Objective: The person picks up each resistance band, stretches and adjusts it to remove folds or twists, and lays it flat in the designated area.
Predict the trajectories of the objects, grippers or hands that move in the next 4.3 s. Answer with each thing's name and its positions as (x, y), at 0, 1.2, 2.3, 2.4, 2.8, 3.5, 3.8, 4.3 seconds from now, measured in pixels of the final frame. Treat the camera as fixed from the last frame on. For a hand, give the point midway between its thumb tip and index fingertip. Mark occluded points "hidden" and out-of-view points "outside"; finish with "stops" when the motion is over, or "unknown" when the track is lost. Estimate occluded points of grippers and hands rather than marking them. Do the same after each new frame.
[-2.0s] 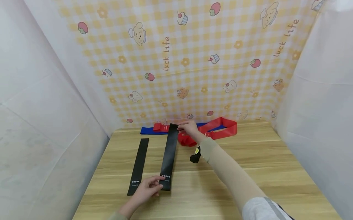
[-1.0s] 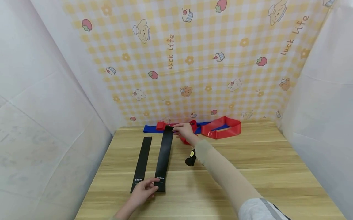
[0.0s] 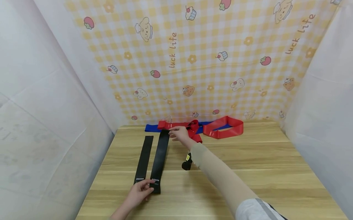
right hand: (167, 131) (163, 133) (161, 138) (160, 138) (159, 140) stops

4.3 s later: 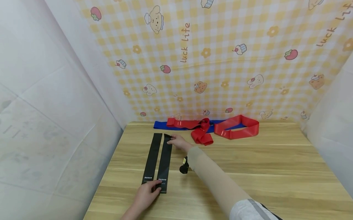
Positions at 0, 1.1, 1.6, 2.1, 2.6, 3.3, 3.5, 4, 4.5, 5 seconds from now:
black resistance band: (165, 162) (166, 165) (173, 173) stops
red resistance band: (187, 124) (187, 124) (187, 124) (187, 124) (187, 124) (192, 123) (193, 124) (198, 124) (194, 118) (195, 119)
left hand: (159, 187) (160, 188) (162, 184) (171, 171) (177, 168) (179, 167) (178, 164) (176, 150) (174, 146) (176, 137)
right hand: (167, 139) (172, 138) (193, 132) (202, 134) (198, 133) (206, 125) (207, 119) (201, 109) (198, 104) (196, 100)

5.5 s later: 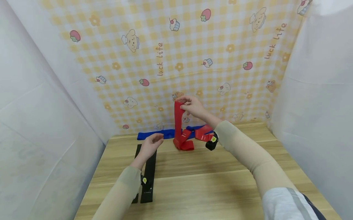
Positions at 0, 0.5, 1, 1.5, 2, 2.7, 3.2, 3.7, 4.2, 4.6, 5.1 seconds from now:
red resistance band: (178, 125) (186, 126) (189, 129) (190, 130) (194, 137) (195, 150) (193, 154) (190, 155) (186, 157) (183, 158) (178, 159)
left hand: (161, 138) (170, 140) (182, 147) (189, 156) (188, 169) (188, 184) (179, 176) (177, 180) (175, 185) (173, 186) (170, 188)
right hand: (176, 103) (180, 102) (184, 103) (188, 102) (196, 103) (200, 116) (201, 121) (199, 124) (194, 125) (189, 125) (184, 126)

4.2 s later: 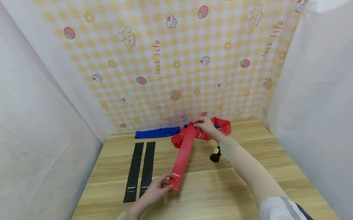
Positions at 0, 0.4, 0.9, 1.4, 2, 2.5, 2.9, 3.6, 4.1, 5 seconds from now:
red resistance band: (184, 155) (181, 156) (176, 157) (173, 158) (171, 160) (166, 161) (162, 161) (158, 163) stops
left hand: (173, 183) (171, 185) (168, 186) (166, 189) (165, 192) (162, 193) (160, 193) stops
right hand: (192, 123) (187, 123) (181, 125) (176, 125) (172, 127) (168, 130) (165, 132) (161, 136) (160, 137) (158, 137)

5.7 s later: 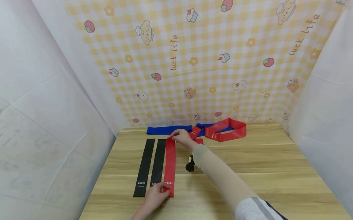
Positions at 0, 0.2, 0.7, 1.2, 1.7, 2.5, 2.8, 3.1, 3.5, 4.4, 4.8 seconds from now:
red resistance band: (170, 165) (169, 164) (169, 163) (168, 163) (169, 162) (171, 167) (185, 183) stops
red resistance band: (195, 134) (195, 134) (195, 134) (195, 134) (195, 134) (195, 134) (195, 134) (195, 134) (196, 143) (199, 138) (200, 140)
left hand: (168, 193) (168, 192) (168, 192) (167, 192) (167, 192) (168, 192) (173, 180) (178, 165) (184, 151) (188, 147) (184, 146)
right hand: (169, 138) (169, 139) (171, 142) (171, 142) (171, 142) (184, 136) (195, 141) (200, 145) (198, 148) (200, 148) (201, 145)

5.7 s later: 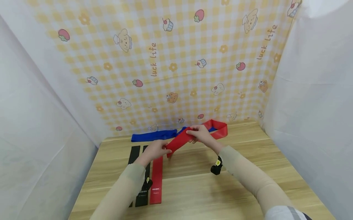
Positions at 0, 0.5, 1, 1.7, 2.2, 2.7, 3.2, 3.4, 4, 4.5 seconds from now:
red resistance band: (179, 142) (179, 143) (182, 154) (185, 166) (184, 168) (184, 169) (184, 171) (184, 171) (182, 171) (179, 171)
left hand: (168, 152) (173, 152) (177, 162) (179, 177) (177, 180) (174, 182) (174, 187) (174, 188) (171, 187) (169, 186)
right hand: (184, 131) (184, 124) (189, 130) (195, 137) (196, 137) (197, 139) (196, 142) (195, 143) (192, 143) (189, 142)

